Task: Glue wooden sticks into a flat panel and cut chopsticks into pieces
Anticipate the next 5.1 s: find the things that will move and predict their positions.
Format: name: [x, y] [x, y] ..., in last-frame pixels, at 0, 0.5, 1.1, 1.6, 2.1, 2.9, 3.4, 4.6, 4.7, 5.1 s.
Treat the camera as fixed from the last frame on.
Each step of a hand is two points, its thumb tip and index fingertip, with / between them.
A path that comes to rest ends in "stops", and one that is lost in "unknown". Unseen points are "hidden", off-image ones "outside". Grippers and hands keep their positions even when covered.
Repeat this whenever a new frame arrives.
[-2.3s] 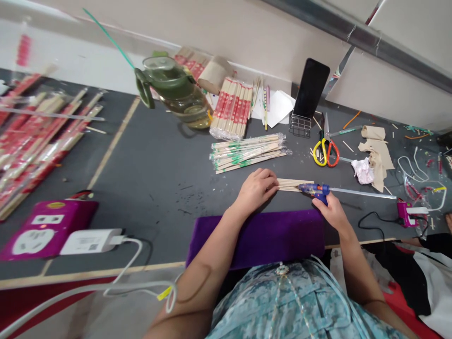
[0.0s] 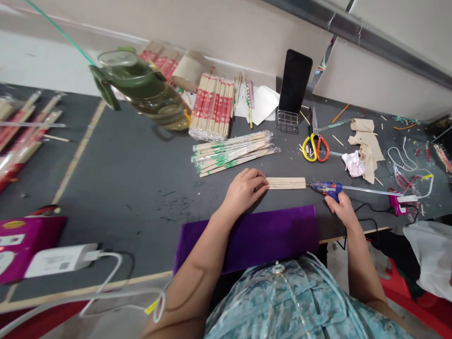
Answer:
blue hot glue gun: [329, 189] [357, 179] [359, 180] [358, 184] stops
left hand: [268, 185]/[267, 188] [268, 185]/[267, 187] [267, 185]/[267, 184] [270, 187]/[270, 180] [269, 186]/[269, 179] [269, 185]/[269, 178] [268, 184]/[269, 176] [269, 184]/[270, 177] [269, 184]/[270, 177] [267, 185]/[266, 177]
right hand: [325, 196]/[325, 195] [357, 181]/[353, 180] [345, 188]/[355, 180] [297, 187]/[297, 169] stops

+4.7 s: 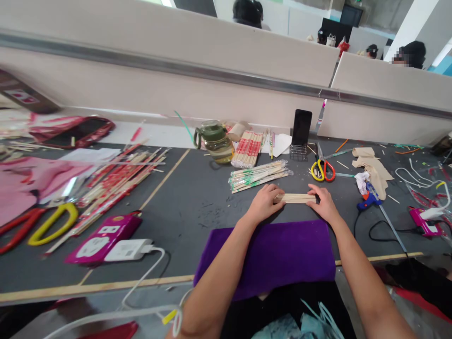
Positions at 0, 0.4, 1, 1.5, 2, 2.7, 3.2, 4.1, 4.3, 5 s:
left hand: [284, 202]/[285, 196] [282, 202]/[281, 197] [281, 201]/[280, 195] [274, 197]/[276, 199] [273, 197]/[276, 199] [270, 195]/[273, 193] stops
right hand: [309, 202]/[307, 186] [309, 203]/[307, 187] [312, 201]/[311, 188] [319, 198]/[317, 190] stops

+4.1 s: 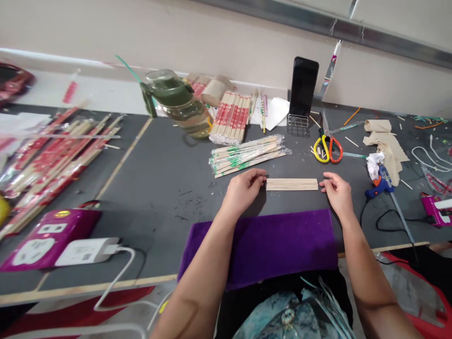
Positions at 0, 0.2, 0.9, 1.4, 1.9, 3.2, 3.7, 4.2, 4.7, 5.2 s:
flat wooden stick panel: [292, 185] [292, 185] [291, 184] [291, 182] [292, 180] [297, 183] [295, 176] [288, 185] [292, 186] [294, 190]
left hand: [261, 178]/[266, 174] [262, 178]/[267, 175] [263, 179]/[266, 175] [269, 179]/[264, 174] [271, 180]/[266, 172] [262, 179]/[274, 179] [267, 174]/[266, 163] [264, 176]/[265, 174] [279, 191]/[279, 182] [283, 196]/[282, 188]
right hand: [325, 181]/[322, 176] [325, 181]/[321, 175] [323, 182]/[319, 176] [318, 184]/[319, 175] [317, 184]/[319, 172] [327, 190]/[321, 181] [323, 181]/[328, 168] [322, 183]/[321, 175] [311, 190]/[306, 177] [311, 193]/[305, 180]

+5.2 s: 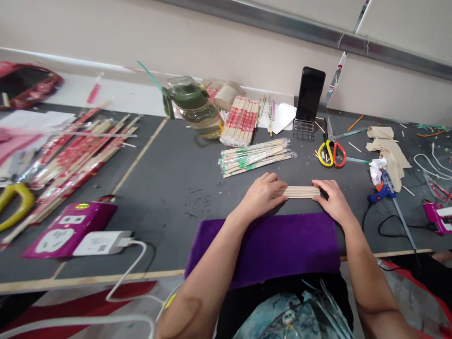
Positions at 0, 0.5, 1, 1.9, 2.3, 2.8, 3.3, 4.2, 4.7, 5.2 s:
pair of wooden chopsticks: hidden hidden [270, 160] [271, 146] [279, 153] [283, 146] [308, 140] [292, 155] [315, 149] [417, 183]
clear plastic chopstick wrapper: hidden hidden [270, 160] [270, 135] [278, 160] [280, 160] [293, 154] [290, 167] [293, 164] [312, 172]
left hand: [287, 197]/[287, 190] [263, 174]/[265, 167] [263, 165]/[268, 165] [275, 156]/[273, 154] [283, 161]/[281, 159] [284, 163]/[284, 165] [287, 164]/[284, 171] [292, 169]/[293, 156] [294, 168]/[299, 167] [301, 176]/[298, 184]
right hand: [314, 196]/[309, 183] [318, 189]/[315, 182] [326, 182]/[322, 179] [338, 147]/[335, 149] [286, 148]/[283, 143] [281, 147]/[281, 152] [315, 125]/[316, 133] [293, 166]/[289, 166] [312, 149]/[309, 152] outside/[436, 172]

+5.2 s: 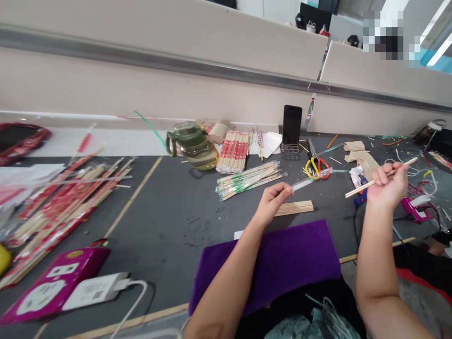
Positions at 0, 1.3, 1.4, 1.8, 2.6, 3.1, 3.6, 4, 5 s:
pair of wooden chopsticks: [381, 178] [409, 283] [411, 282] [335, 203] [274, 173] [284, 178] [302, 183] [305, 180] [287, 201]
left hand: [293, 188]/[292, 197] [277, 178]/[273, 173] [279, 178]/[273, 171] [303, 195]/[309, 194] [280, 180]/[279, 181] [288, 186]/[288, 187] [296, 193]/[297, 196] [287, 189]/[290, 186] [298, 194]/[296, 198]
right hand: [406, 158]/[391, 167] [394, 290]/[395, 287] [391, 284]/[385, 273] [342, 179]/[336, 187] [305, 171]/[302, 174] [300, 153]/[300, 151] [312, 168]/[311, 169] [323, 164]/[323, 167] [296, 177]/[294, 177]

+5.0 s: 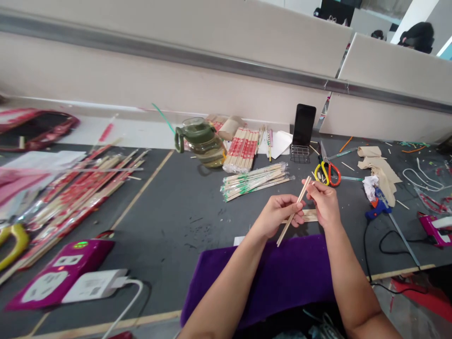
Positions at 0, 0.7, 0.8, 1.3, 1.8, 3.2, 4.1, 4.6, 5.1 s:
pair of wooden chopsticks: [294, 211] [296, 215] [296, 214] [296, 214] [296, 213] [290, 212] [277, 208] stops
left hand: [306, 205]/[304, 208] [309, 209]/[306, 211] [309, 208]/[305, 211] [310, 206]/[306, 210] [310, 206]/[305, 209] [305, 206]/[300, 212] [296, 195]/[295, 202] stops

